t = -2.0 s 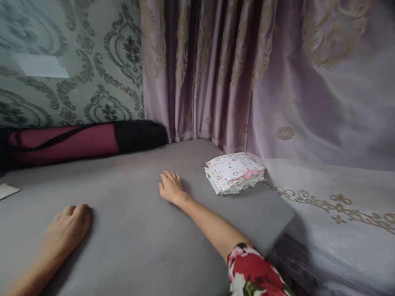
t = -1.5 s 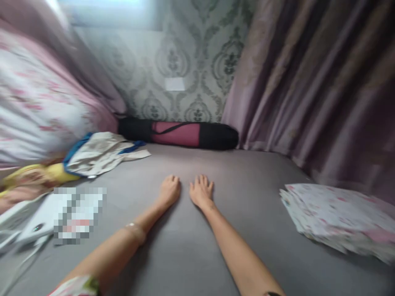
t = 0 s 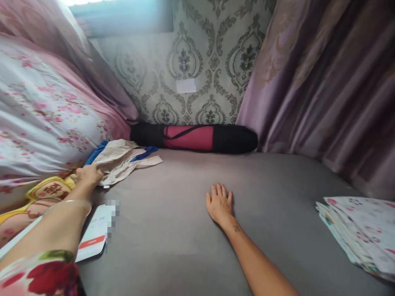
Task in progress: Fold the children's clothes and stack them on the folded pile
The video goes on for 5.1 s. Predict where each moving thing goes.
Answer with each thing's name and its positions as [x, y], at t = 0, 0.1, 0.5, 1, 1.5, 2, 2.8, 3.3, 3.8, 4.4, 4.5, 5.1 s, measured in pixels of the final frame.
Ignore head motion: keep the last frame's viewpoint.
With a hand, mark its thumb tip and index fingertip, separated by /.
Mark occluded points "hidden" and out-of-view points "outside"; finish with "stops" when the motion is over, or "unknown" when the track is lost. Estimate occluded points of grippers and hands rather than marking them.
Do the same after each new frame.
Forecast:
pale patterned long-sleeve baby shirt: [118, 160] [121, 159] [124, 159] [149, 154] [193, 172] [220, 194] [249, 194] [254, 202] [233, 223] [233, 223] [232, 223] [228, 225]
left hand: [102, 172]/[101, 172] [102, 169]/[102, 168] [118, 153]/[117, 151] [143, 140]/[143, 137] [207, 151]/[205, 153] [238, 168]/[234, 167] [226, 215]/[222, 212] [203, 194]/[206, 193] [199, 201]/[196, 185] [205, 200]/[205, 194] [209, 209]/[210, 199] [198, 195]/[198, 198]
right hand: [209, 194]/[213, 186] [210, 195]/[213, 186] [210, 194]/[213, 186] [209, 195]/[212, 186] [209, 184]/[213, 169] [235, 176]/[228, 176] [280, 160]/[275, 161] [280, 168]/[273, 167] [245, 200]/[239, 200] [236, 201]/[234, 199] stops

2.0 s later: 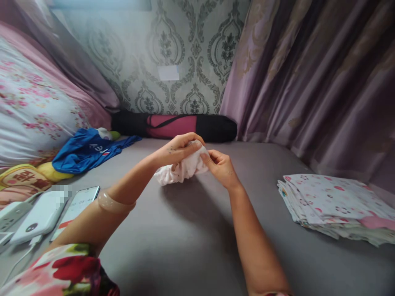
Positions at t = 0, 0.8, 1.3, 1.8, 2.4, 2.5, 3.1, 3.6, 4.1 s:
pale patterned long-sleeve baby shirt: [185, 167] [214, 169] [216, 175] [202, 195] [203, 195] [202, 196] [199, 198] [192, 189] [192, 161]
left hand: [202, 146]/[203, 147] [199, 191]/[196, 189] [180, 175]/[183, 174] [176, 181]/[175, 168] [182, 181]/[183, 176] [186, 188]/[187, 180] [176, 177]/[177, 180] [167, 157]/[168, 160] [165, 121]/[158, 126]
right hand: [202, 154]/[198, 156] [239, 140]/[237, 142] [237, 145]/[235, 146] [216, 178]/[212, 178] [209, 179]/[209, 179] [209, 179]/[209, 180] [208, 180]/[208, 181] [221, 173]/[222, 172] [235, 130]/[235, 133]

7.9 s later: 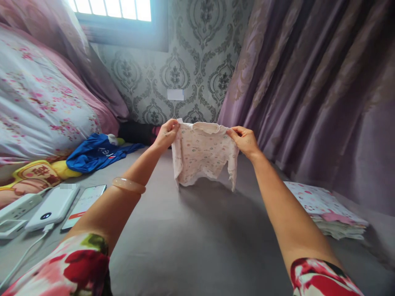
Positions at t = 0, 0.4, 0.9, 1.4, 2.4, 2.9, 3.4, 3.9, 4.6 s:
pale patterned long-sleeve baby shirt: [204, 152] [199, 160] [190, 197] [190, 235] [191, 207] [191, 199] [192, 200] [194, 195] [192, 192]
left hand: [181, 126]/[180, 128] [171, 129]/[174, 126] [108, 148]/[112, 133] [173, 177]/[168, 182] [179, 169]/[179, 171] [183, 167]/[182, 167] [187, 165]/[186, 167] [190, 171]/[189, 167] [223, 224]/[220, 225]
right hand: [226, 130]/[226, 133] [231, 136]/[231, 135] [276, 157]/[269, 145] [216, 180]/[217, 185] [209, 175]/[211, 176] [207, 169]/[207, 168] [204, 168]/[204, 167] [220, 168]/[218, 167] [244, 201]/[242, 198]

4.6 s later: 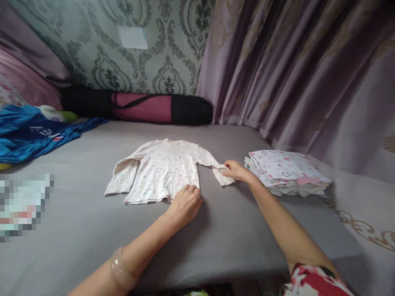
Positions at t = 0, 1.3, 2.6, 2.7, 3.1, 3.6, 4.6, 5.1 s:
left hand: [201, 199]/[198, 200] [198, 194]/[205, 195] [206, 207]/[209, 196] [210, 213]/[212, 196] [210, 222]/[223, 216] [131, 205]/[133, 193] [121, 192]/[128, 190] [126, 175]/[115, 179]
right hand: [225, 173]/[223, 170] [196, 146]/[196, 143] [206, 144]/[205, 145] [196, 151]/[194, 148] [183, 169]/[185, 159] [185, 195]/[182, 180] [204, 195]/[197, 202] [151, 159]/[146, 154]

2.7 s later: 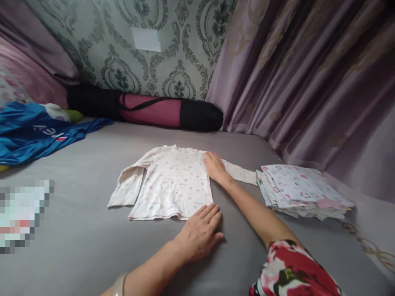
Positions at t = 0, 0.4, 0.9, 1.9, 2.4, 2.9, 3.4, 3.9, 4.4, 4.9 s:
pale patterned long-sleeve baby shirt: [175, 182] [174, 180] [173, 181] [175, 183] [178, 178] [181, 181] stops
left hand: [223, 236]/[224, 215] [225, 249]/[240, 242] [136, 222]/[139, 207] [126, 207]/[134, 204] [131, 184]/[119, 188] [102, 159]/[108, 158] [90, 156]/[89, 156] [99, 152]/[95, 150] [120, 147]/[121, 142] [151, 151]/[152, 151]
right hand: [205, 160]/[203, 157] [191, 180]/[194, 168] [196, 213]/[191, 194] [216, 215]/[208, 221] [158, 167]/[153, 161] [147, 167]/[155, 157] unknown

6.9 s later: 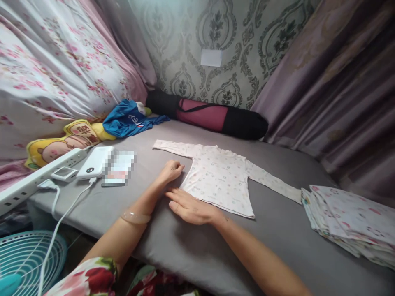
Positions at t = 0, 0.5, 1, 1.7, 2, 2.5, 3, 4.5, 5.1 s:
pale patterned long-sleeve baby shirt: [217, 178] [217, 178] [217, 178] [217, 178] [212, 181] [215, 182] [217, 181] [213, 182] [210, 182]
left hand: [183, 166]/[181, 172] [202, 185]/[203, 172] [198, 192]/[201, 173] [200, 180]/[199, 178] [228, 172]/[231, 169] [246, 172]/[245, 162] [250, 179]/[248, 162] [215, 151]/[215, 146] [208, 151]/[208, 146]
right hand: [170, 204]/[163, 192] [225, 176]/[228, 168] [234, 206]/[229, 191] [277, 213]/[264, 208] [297, 189]/[288, 187] [299, 175]/[297, 178] [293, 153]/[295, 153] [248, 157]/[245, 154] [234, 159]/[242, 157]

